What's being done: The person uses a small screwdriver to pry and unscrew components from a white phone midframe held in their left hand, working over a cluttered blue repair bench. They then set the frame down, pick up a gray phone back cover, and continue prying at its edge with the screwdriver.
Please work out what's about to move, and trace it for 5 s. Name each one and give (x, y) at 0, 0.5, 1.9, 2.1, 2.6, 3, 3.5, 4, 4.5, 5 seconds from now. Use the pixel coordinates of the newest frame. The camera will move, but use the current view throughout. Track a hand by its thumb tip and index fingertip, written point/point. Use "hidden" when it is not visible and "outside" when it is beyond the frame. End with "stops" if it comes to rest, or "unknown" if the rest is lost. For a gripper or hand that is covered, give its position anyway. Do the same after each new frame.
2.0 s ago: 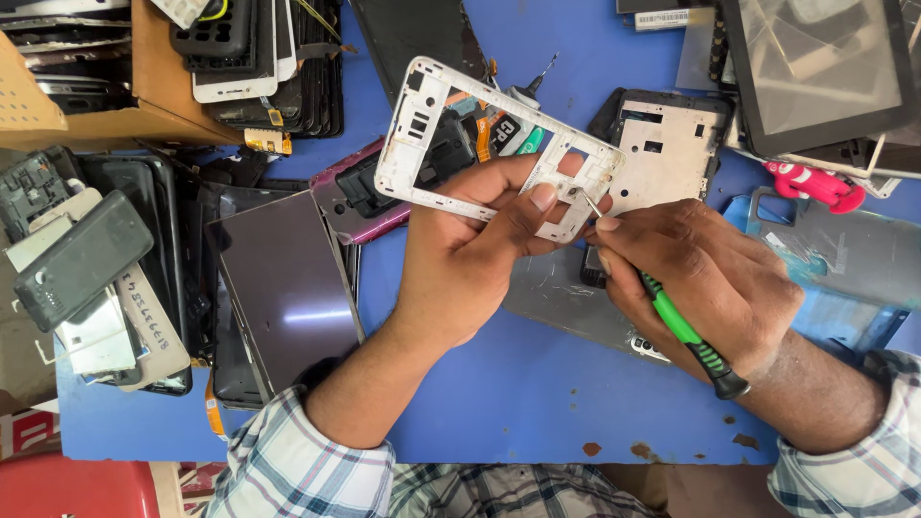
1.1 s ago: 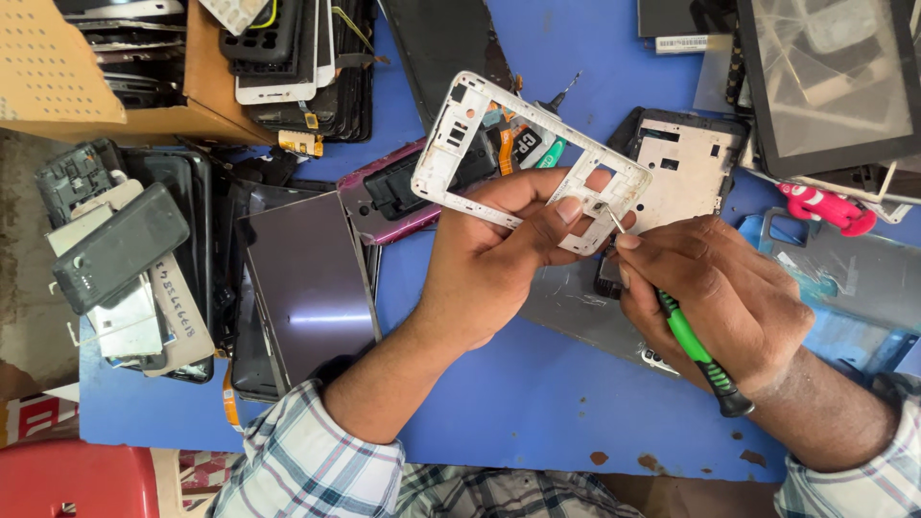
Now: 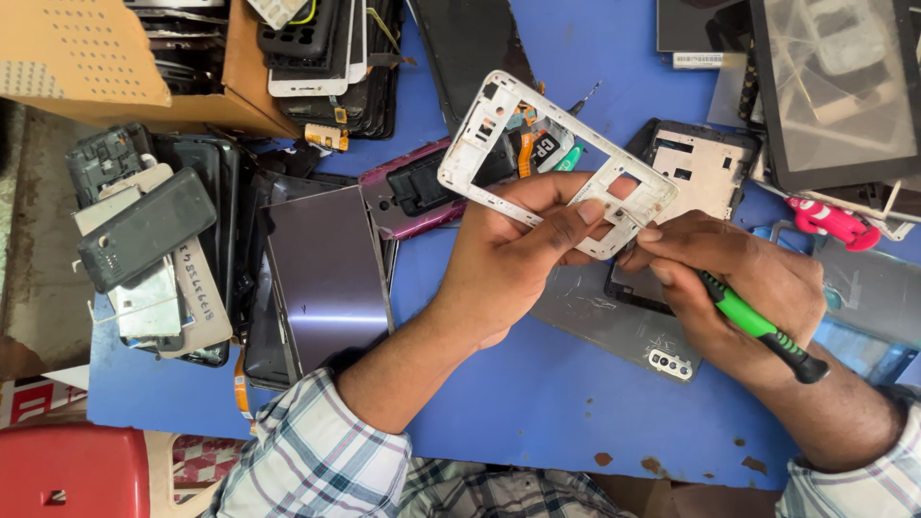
white phone midframe: (555, 165) (573, 166) (596, 150) (596, 148) (604, 148) (613, 149) (608, 152) (614, 152) stops
green and black screwdriver: (728, 302) (762, 323) (792, 306) (794, 313) (819, 320) (836, 326) (830, 330) (854, 310) (862, 300) (821, 346)
left hand: (593, 210)/(620, 189) (604, 211)/(632, 194) (637, 199)/(672, 180) (638, 200)/(671, 183) (647, 203)/(683, 181) (661, 203)/(690, 190) (657, 209)/(686, 193) (666, 215)/(687, 208) stops
right hand: (647, 258)/(660, 239) (683, 262)/(715, 238) (685, 274)/(731, 239) (688, 273)/(742, 248) (701, 265)/(760, 245) (703, 282)/(746, 247) (708, 286)/(755, 251) (738, 272)/(757, 248) (752, 288)/(741, 253) (707, 284)/(759, 263)

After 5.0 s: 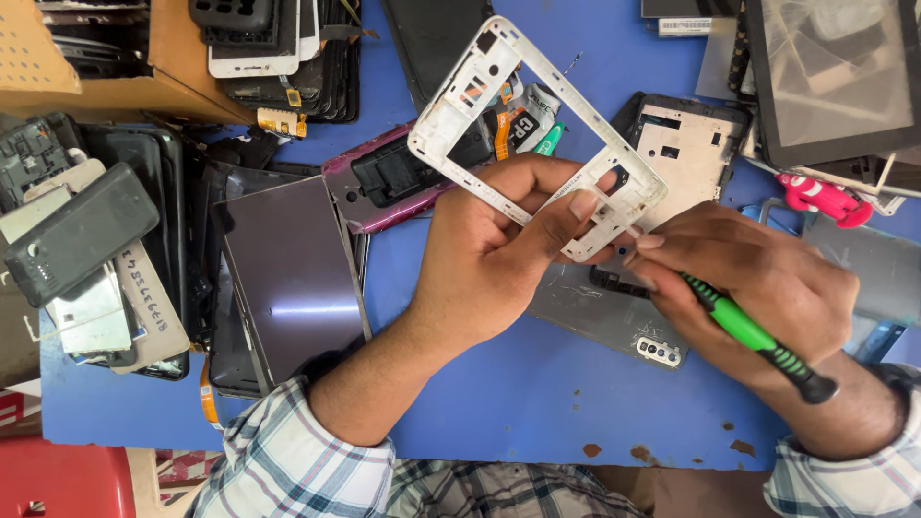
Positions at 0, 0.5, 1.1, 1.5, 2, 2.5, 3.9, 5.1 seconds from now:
white phone midframe: (537, 142) (538, 157) (531, 157) (532, 158) (529, 164) (528, 170) (512, 191) (513, 175)
green and black screwdriver: (727, 312) (679, 327) (679, 328) (702, 323) (690, 326) (663, 321) (707, 301) (696, 350)
left hand: (584, 201)/(608, 188) (586, 204)/(604, 192) (582, 208)/(599, 193) (580, 213)/(598, 194) (580, 212)/(594, 200) (569, 216)/(583, 199) (560, 226)/(579, 207) (554, 220)/(587, 204)
right hand: (630, 259)/(672, 237) (614, 261)/(643, 254) (607, 268)/(638, 258) (609, 270)/(646, 256) (605, 275)/(635, 258) (597, 269)/(624, 256) (626, 269)/(633, 253) (604, 310)/(645, 280)

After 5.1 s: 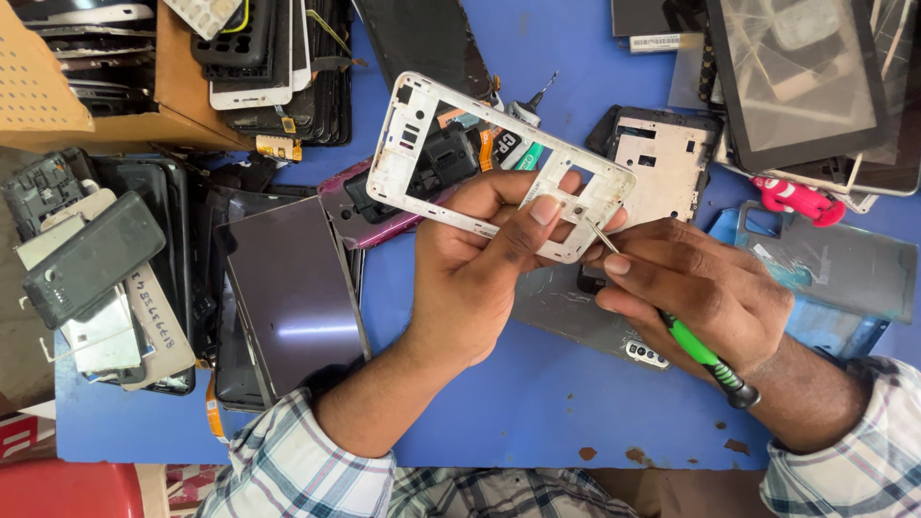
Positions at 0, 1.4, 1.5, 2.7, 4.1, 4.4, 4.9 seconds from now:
white phone midframe: (499, 167) (508, 167) (510, 167) (534, 180) stops
green and black screwdriver: (678, 327) (690, 308) (692, 308) (754, 258) (745, 288) (729, 297) (704, 295)
left hand: (539, 208)/(571, 192) (556, 212)/(579, 205) (556, 214)/(579, 206) (576, 230)/(598, 225) (581, 218)/(602, 207) (581, 213)/(598, 207) (576, 217)/(587, 204)
right hand: (591, 294)/(626, 261) (605, 289)/(630, 248) (608, 294)/(632, 250) (704, 238)/(656, 258) (680, 238)/(652, 252) (657, 252)/(641, 254) (630, 244)/(622, 249)

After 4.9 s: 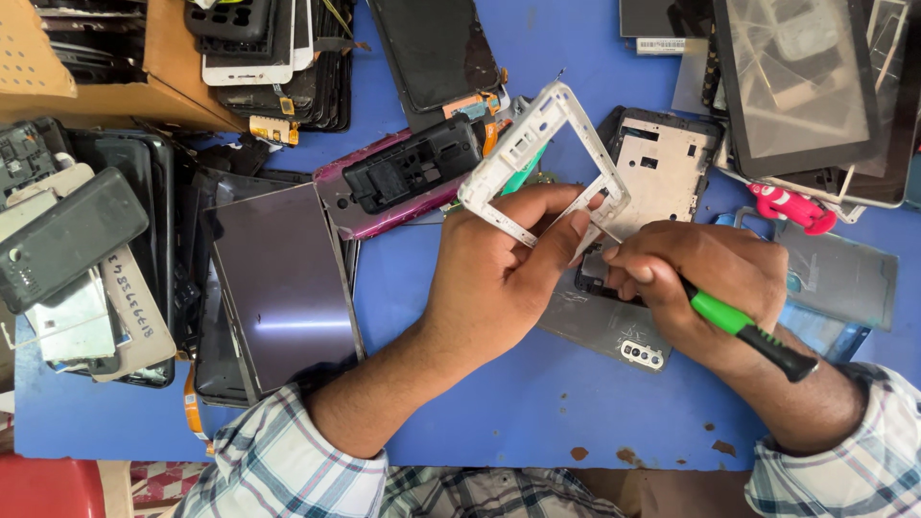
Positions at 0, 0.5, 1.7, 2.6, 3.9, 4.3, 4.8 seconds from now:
white phone midframe: (545, 176) (540, 180) (543, 184) (497, 142) (496, 143) (498, 144) (486, 137)
green and black screwdriver: (704, 301) (727, 255) (730, 235) (766, 233) (696, 309) (666, 305) (674, 310)
left hand: (581, 219)/(592, 207) (584, 215)/(604, 189) (586, 214)/(597, 198) (525, 165)/(558, 167) (520, 167)/(550, 167) (523, 171)/(551, 169) (510, 159)/(539, 163)
right hand: (633, 248)/(623, 252) (669, 213)/(630, 252) (693, 204)/(631, 240) (756, 180)/(673, 237) (630, 249)/(635, 246) (589, 256)/(606, 243) (605, 261)/(611, 248)

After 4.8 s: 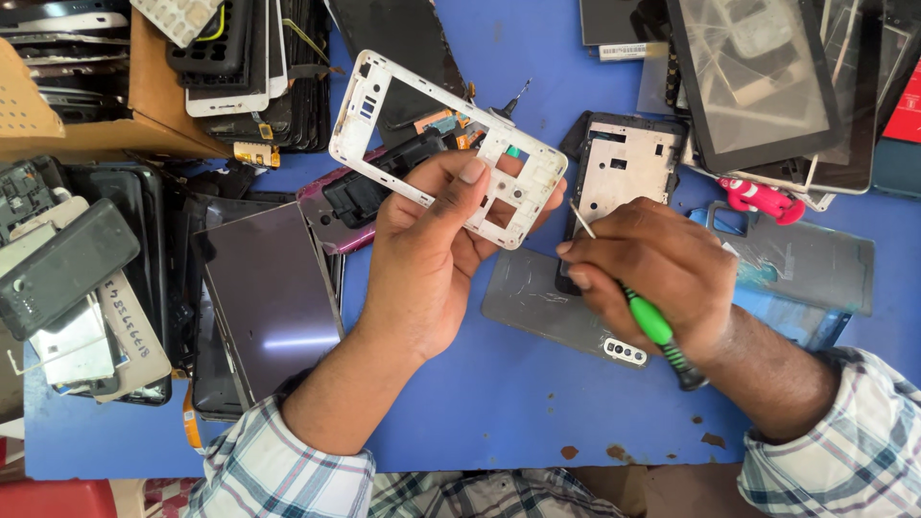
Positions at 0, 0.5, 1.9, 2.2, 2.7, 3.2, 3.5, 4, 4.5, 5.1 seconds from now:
white phone midframe: (448, 150) (428, 147) (462, 161) (464, 160) (471, 160) (467, 167) (466, 168) (451, 155) (460, 157) (465, 161)
green and black screwdriver: (640, 307) (765, 249) (669, 265) (630, 290) (614, 290) (600, 293) (619, 283) (627, 278) (608, 284) (606, 283)
left hand: (471, 169)/(501, 171) (458, 162)/(492, 158) (506, 193)/(525, 164) (512, 197)/(527, 166) (514, 197)/(532, 171) (511, 195)/(529, 168) (507, 197)/(525, 173) (491, 188)/(519, 166) (502, 193)/(521, 168) (505, 196)/(526, 173)
right hand: (573, 262)/(578, 249) (721, 185)/(641, 231) (626, 237)/(610, 211) (577, 254)/(597, 228) (557, 256)/(573, 240) (556, 255)/(560, 243) (562, 260)/(567, 239) (573, 248)/(584, 229) (552, 250)/(563, 230) (558, 254)/(563, 233)

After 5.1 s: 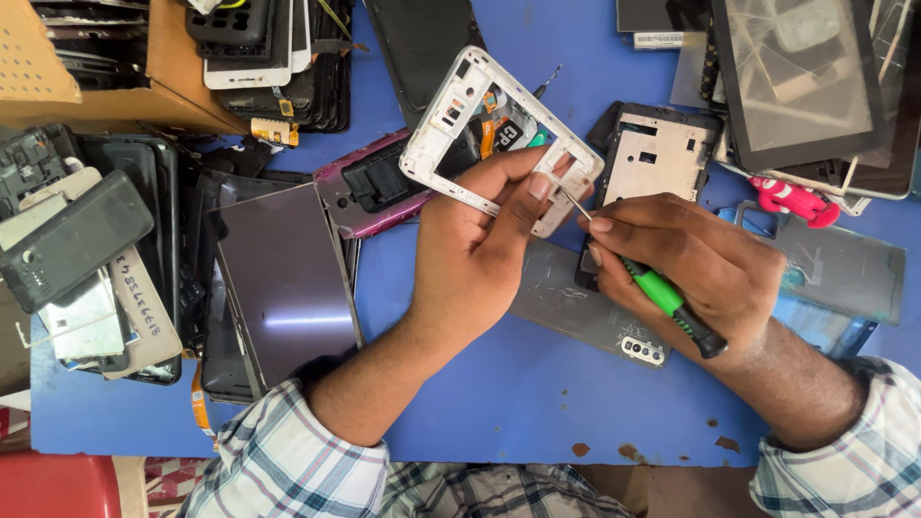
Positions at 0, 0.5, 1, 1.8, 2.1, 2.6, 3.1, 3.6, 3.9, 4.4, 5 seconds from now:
green and black screwdriver: (648, 281) (648, 282) (650, 285) (658, 278) (644, 277) (694, 211) (681, 265) (683, 268) (670, 282) (671, 290) (664, 292)
right hand: (594, 248)/(605, 225) (591, 251)/(603, 229) (594, 251)/(605, 233) (594, 248)/(611, 225) (591, 243)/(607, 216) (647, 205)/(627, 205) (611, 232)/(639, 213) (606, 240)/(638, 217) (595, 250)/(628, 221) (593, 258)/(625, 227) (593, 262)/(623, 232)

